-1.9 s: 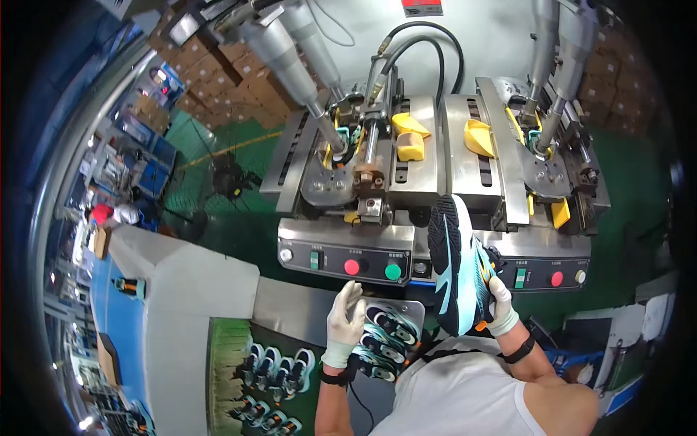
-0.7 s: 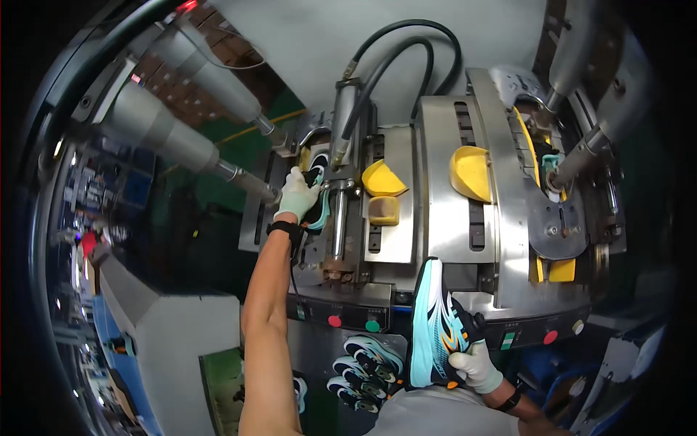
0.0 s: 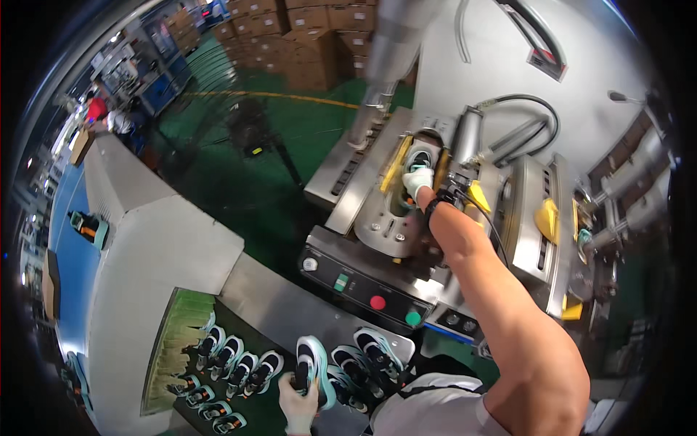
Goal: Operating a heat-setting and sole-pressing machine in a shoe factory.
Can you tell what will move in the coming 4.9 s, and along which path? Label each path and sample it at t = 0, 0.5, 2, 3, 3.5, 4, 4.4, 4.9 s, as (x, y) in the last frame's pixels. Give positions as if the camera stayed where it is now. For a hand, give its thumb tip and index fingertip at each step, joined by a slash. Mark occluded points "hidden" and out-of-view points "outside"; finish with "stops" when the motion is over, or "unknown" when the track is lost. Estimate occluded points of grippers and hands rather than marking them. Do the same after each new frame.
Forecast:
black and turquoise sneaker: (419, 171) (386, 191) hidden hidden hidden hidden (397, 155) (397, 155)
black and turquoise sneaker: (311, 371) (319, 425) outside hidden hidden hidden hidden hidden
black and turquoise sneaker: (345, 390) (345, 390) outside hidden hidden hidden hidden hidden
black and turquoise sneaker: (229, 423) (229, 423) (229, 423) (229, 423) (229, 423) outside (392, 402) (559, 369)
left hand: (310, 391)/(289, 384) (341, 425)/(324, 430) outside/(520, 432) (401, 416)/(397, 413) outside outside (398, 415)/(402, 403) (545, 267)/(539, 242)
right hand: (386, 178)/(392, 176) (369, 185)/(373, 184) outside (477, 420)/(481, 402) (428, 406)/(432, 390) (340, 433)/(340, 412) (396, 416)/(403, 393) (548, 386)/(541, 368)

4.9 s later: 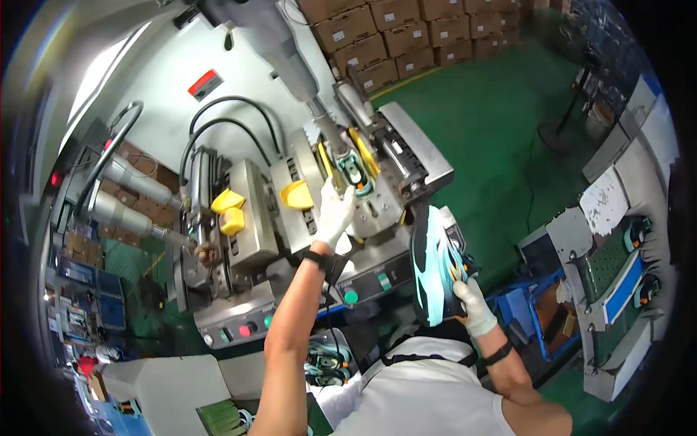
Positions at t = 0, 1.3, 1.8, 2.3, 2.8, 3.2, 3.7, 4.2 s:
black and turquoise sneaker: (352, 171) (328, 406) (333, 399) stops
black and turquoise sneaker: (440, 265) (355, 160) (330, 141) stops
black and turquoise sneaker: (299, 423) (299, 423) (299, 423) (299, 417) (295, 413) (290, 373) (288, 281) (286, 290)
left hand: (346, 191)/(325, 179) (330, 418)/(323, 418) (356, 396)/(338, 403) (304, 425)/(288, 424) (295, 421)/(284, 415) (279, 394)/(262, 379) (277, 342)/(269, 331) (204, 310)/(196, 296)
right hand: (452, 287)/(439, 270) (348, 164)/(361, 154) (359, 307)/(342, 285) (439, 321)/(436, 295) (350, 371)/(349, 351) (305, 366)/(299, 368) (307, 295)/(298, 277) (311, 298)/(300, 288)

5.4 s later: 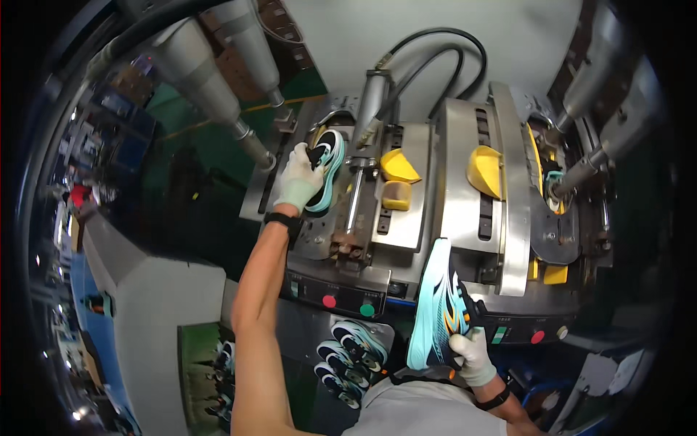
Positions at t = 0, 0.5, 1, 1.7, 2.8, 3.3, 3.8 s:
black and turquoise sneaker: (323, 170) (281, 362) (329, 397) (320, 416) outside hidden hidden
black and turquoise sneaker: (442, 306) (325, 177) (341, 165) (282, 247) hidden hidden hidden
left hand: (320, 168)/(303, 147) (289, 368)/(270, 358) (351, 400)/(331, 406) (335, 419)/(334, 416) outside/(571, 421) (577, 426)/(591, 413) (260, 415)/(259, 414)
right hand: (448, 337)/(450, 301) (337, 161)/(341, 161) (329, 150)/(338, 157) (350, 378)/(340, 350) outside unknown

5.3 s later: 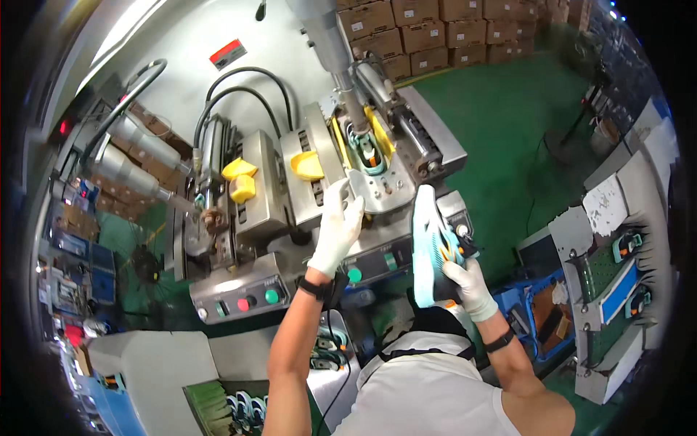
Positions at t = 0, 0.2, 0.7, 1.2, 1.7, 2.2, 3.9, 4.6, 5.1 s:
black and turquoise sneaker: (365, 147) (369, 148) (363, 159) (322, 388) (314, 377) stops
black and turquoise sneaker: (222, 192) (222, 192) (222, 192) (222, 192) (222, 192) (222, 192) (222, 192) (222, 192) (216, 218)
black and turquoise sneaker: (438, 246) (470, 239) (444, 195) (363, 145) (373, 117) stops
black and turquoise sneaker: (294, 417) (294, 417) (294, 417) (294, 417) (294, 417) (300, 410) (304, 270) (279, 279) (297, 260)
left hand: (357, 200)/(343, 181) (374, 156)/(355, 151) (348, 170)/(348, 169) (315, 410)/(312, 408) (337, 379)/(320, 385) (310, 412)/(298, 412) (291, 343)/(281, 336) (255, 323)/(230, 314) (223, 233)/(213, 226)
right hand: (445, 268)/(438, 248) (474, 267)/(473, 246) (455, 217)/(456, 197) (361, 146)/(368, 148) (341, 244)/(332, 211) (374, 317)/(357, 293) (336, 273)/(328, 270) (308, 283)/(300, 272) (322, 285)/(319, 254)

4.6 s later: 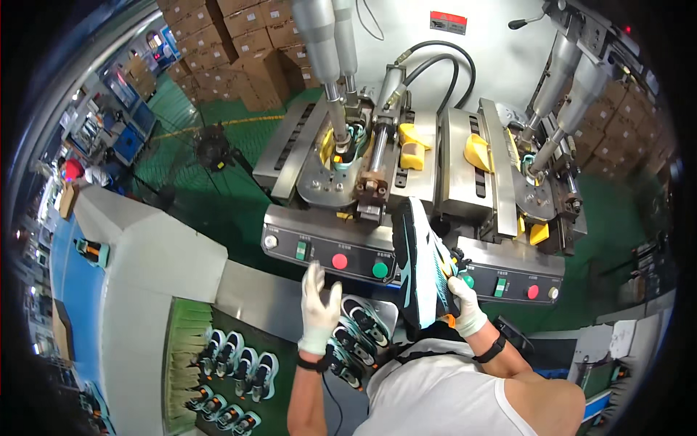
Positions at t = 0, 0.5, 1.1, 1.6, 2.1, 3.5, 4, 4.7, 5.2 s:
black and turquoise sneaker: (348, 142) (343, 140) (313, 166) (293, 374) (305, 390) (604, 399) (622, 375) stops
black and turquoise sneaker: (423, 263) (457, 248) (375, 177) (350, 154) (343, 135) stops
black and turquoise sneaker: (265, 376) (265, 376) (265, 376) (265, 376) (265, 376) hidden hidden (271, 381) (314, 361)
left hand: (339, 288)/(314, 263) (329, 173)/(318, 160) (299, 209)/(294, 201) (316, 401)/(298, 398) (345, 390)/(321, 390) (579, 397)/(594, 377) (589, 387)/(599, 372) (274, 377)/(264, 374) (331, 378)/(324, 358)
right hand: (449, 282)/(431, 265) (469, 291)/(458, 258) (387, 183)/(381, 180) (338, 156)/(343, 157) (377, 276)/(364, 246) (574, 434)/outside (600, 410)/(601, 416) (464, 351)/(471, 340) (419, 341)/(412, 339)

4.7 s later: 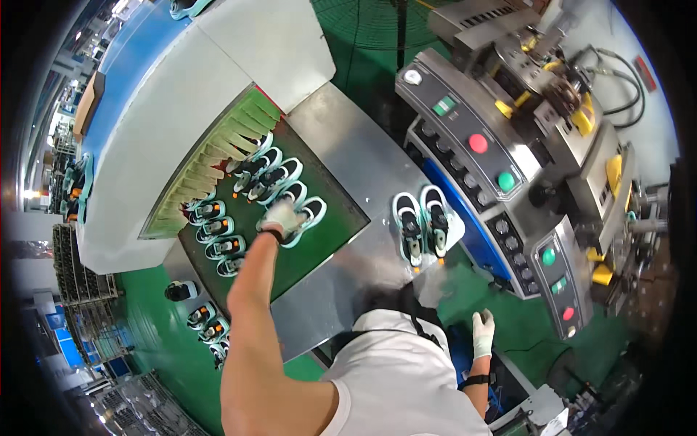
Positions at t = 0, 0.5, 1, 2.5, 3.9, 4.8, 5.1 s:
black and turquoise sneaker: (624, 219) (624, 219) (624, 219) (366, 255) hidden (391, 244) (391, 244)
black and turquoise sneaker: (303, 220) (420, 218) (603, 327) (605, 207) (633, 211) stops
black and turquoise sneaker: (286, 199) (286, 199) (286, 199) (286, 199) (400, 230) (545, 228) (555, 234)
left hand: (303, 218)/(293, 210) (393, 250)/(395, 225) (581, 265)/(594, 242) (346, 266)/(335, 251) (411, 215)/(419, 192) (472, 193)/(474, 170) (407, 196)/(405, 176)
right hand: (476, 315)/(485, 310) (481, 272)/(469, 266) (575, 356)/(571, 309) (596, 211)/(595, 210) (461, 244)/(437, 235) (564, 258)/(553, 230) (563, 272)/(552, 250)

